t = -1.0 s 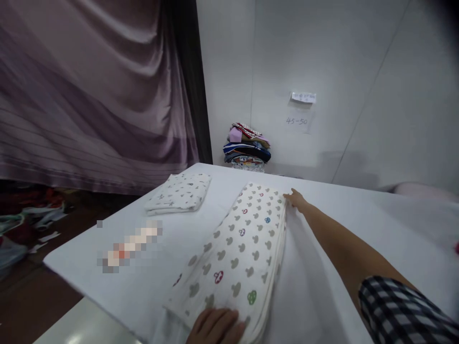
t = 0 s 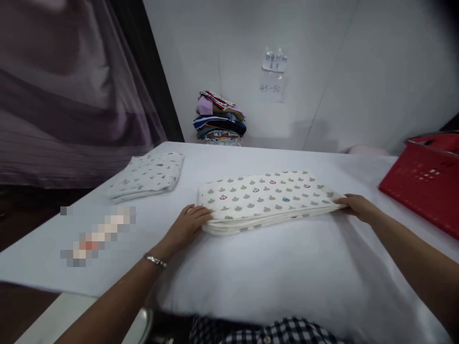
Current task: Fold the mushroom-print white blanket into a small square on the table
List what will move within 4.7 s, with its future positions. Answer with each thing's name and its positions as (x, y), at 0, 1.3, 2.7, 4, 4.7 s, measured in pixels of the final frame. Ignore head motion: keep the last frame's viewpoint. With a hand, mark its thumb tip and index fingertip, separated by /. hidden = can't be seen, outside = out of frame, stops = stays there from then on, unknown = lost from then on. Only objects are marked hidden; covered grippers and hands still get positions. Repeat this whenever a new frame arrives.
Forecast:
mushroom-print white blanket: (268, 198) (274, 217) stops
left hand: (200, 224)/(212, 219) (256, 239)/(253, 242) (258, 242)/(255, 242) (260, 242)/(257, 243) (264, 239)/(261, 241)

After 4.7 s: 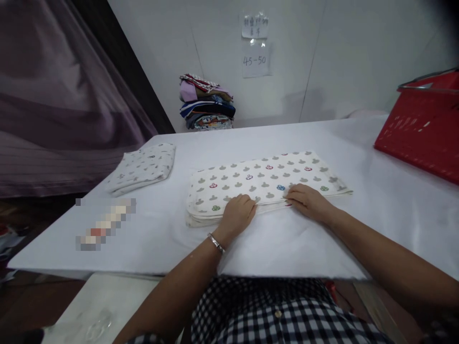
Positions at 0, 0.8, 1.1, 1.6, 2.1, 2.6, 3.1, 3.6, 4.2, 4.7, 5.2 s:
left hand: (255, 206)/(253, 209) (256, 212)/(255, 209) (257, 213)/(256, 207) (254, 210)/(257, 206) (253, 208)/(258, 204) (253, 208)/(257, 205) (254, 208)/(257, 204) (253, 208)/(257, 204) (253, 210)/(257, 205) (249, 214)/(256, 209) (249, 215)/(256, 212)
right hand: (290, 200)/(285, 201) (292, 202)/(283, 201) (292, 200)/(283, 200) (296, 201)/(286, 198) (351, 180)/(350, 186) (338, 184)/(351, 188) (335, 191)/(352, 193) (333, 178)/(345, 182) (334, 187)/(345, 189) (343, 195)/(350, 195) (314, 182)/(313, 167)

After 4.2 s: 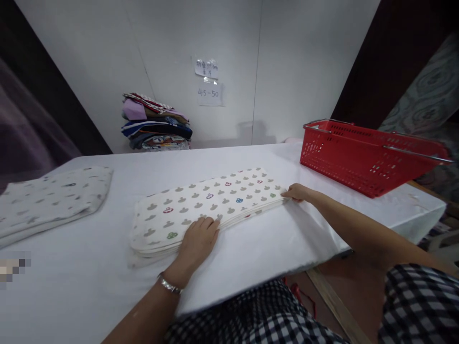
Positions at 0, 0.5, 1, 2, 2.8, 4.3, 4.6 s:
mushroom-print white blanket: (218, 203) (220, 204) (219, 205) (230, 204) (224, 207) stops
left hand: (216, 229)/(219, 224) (211, 235)/(218, 228) (211, 236)/(219, 231) (217, 241)/(220, 235) (154, 266)/(153, 253) (156, 263)/(160, 258) (157, 259)/(161, 257)
right hand: (281, 196)/(288, 197) (287, 202)/(292, 201) (265, 194)/(264, 182) (254, 185)/(253, 178) (191, 244)/(186, 243) (185, 248)/(185, 250) (186, 246)/(185, 250)

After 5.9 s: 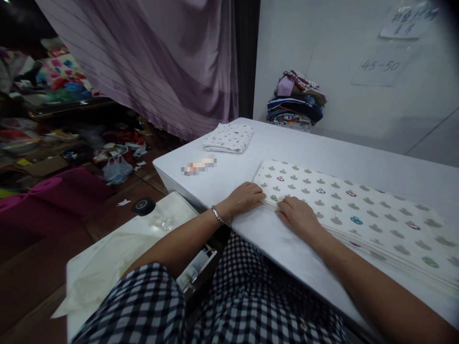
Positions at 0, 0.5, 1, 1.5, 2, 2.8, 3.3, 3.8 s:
left hand: (262, 202)/(263, 200) (261, 201)/(261, 201) (260, 200)/(261, 200) (266, 206)/(276, 203) (273, 206)/(279, 203) (323, 221)/(317, 221) stops
right hand: (278, 209)/(280, 211) (278, 209)/(277, 211) (278, 208)/(276, 209) (283, 210)/(278, 206) (368, 252)/(355, 234) (354, 232)/(342, 228) stops

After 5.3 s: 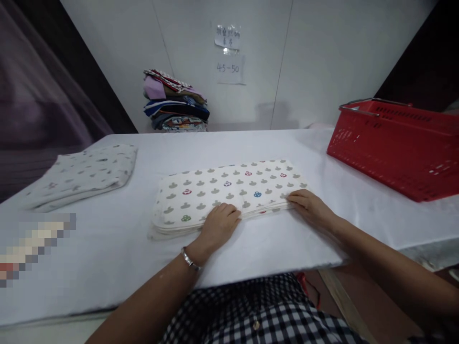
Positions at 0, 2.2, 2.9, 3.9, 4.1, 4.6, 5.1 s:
left hand: (239, 218)/(239, 218) (216, 217)/(210, 222) (168, 229)/(175, 228) (164, 233)/(168, 233) (162, 238)/(169, 236) (162, 241)/(170, 233) (165, 239)/(168, 237)
right hand: (293, 203)/(284, 201) (292, 210)/(282, 202) (196, 228)/(194, 230) (195, 227)/(193, 231) (195, 233)/(190, 235) (194, 237)/(190, 234) (188, 234)/(195, 236)

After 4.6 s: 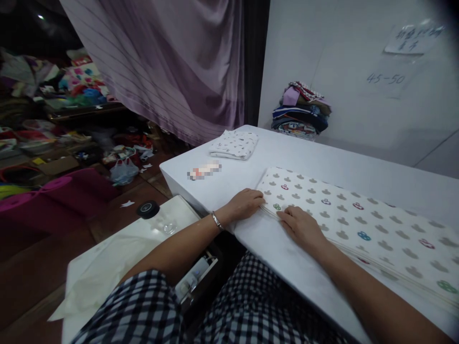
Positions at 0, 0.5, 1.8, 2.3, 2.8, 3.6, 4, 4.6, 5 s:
mushroom-print white blanket: (344, 216) (344, 215) (338, 213) (334, 212) (335, 214) (338, 214) (345, 214) stops
left hand: (259, 206)/(265, 205) (262, 206)/(263, 206) (277, 198)/(278, 189) (289, 182)/(284, 172) (291, 183)/(286, 172) (291, 181)/(286, 172) (316, 215)/(313, 213) (323, 227)/(315, 228) (322, 227)/(314, 229)
right hand: (282, 220)/(277, 216) (280, 215)/(280, 220) (292, 186)/(295, 177) (310, 190)/(313, 180) (354, 203)/(357, 194) (415, 232)/(420, 225) (373, 248)/(362, 249) (360, 246)/(350, 243) (362, 244)/(356, 248)

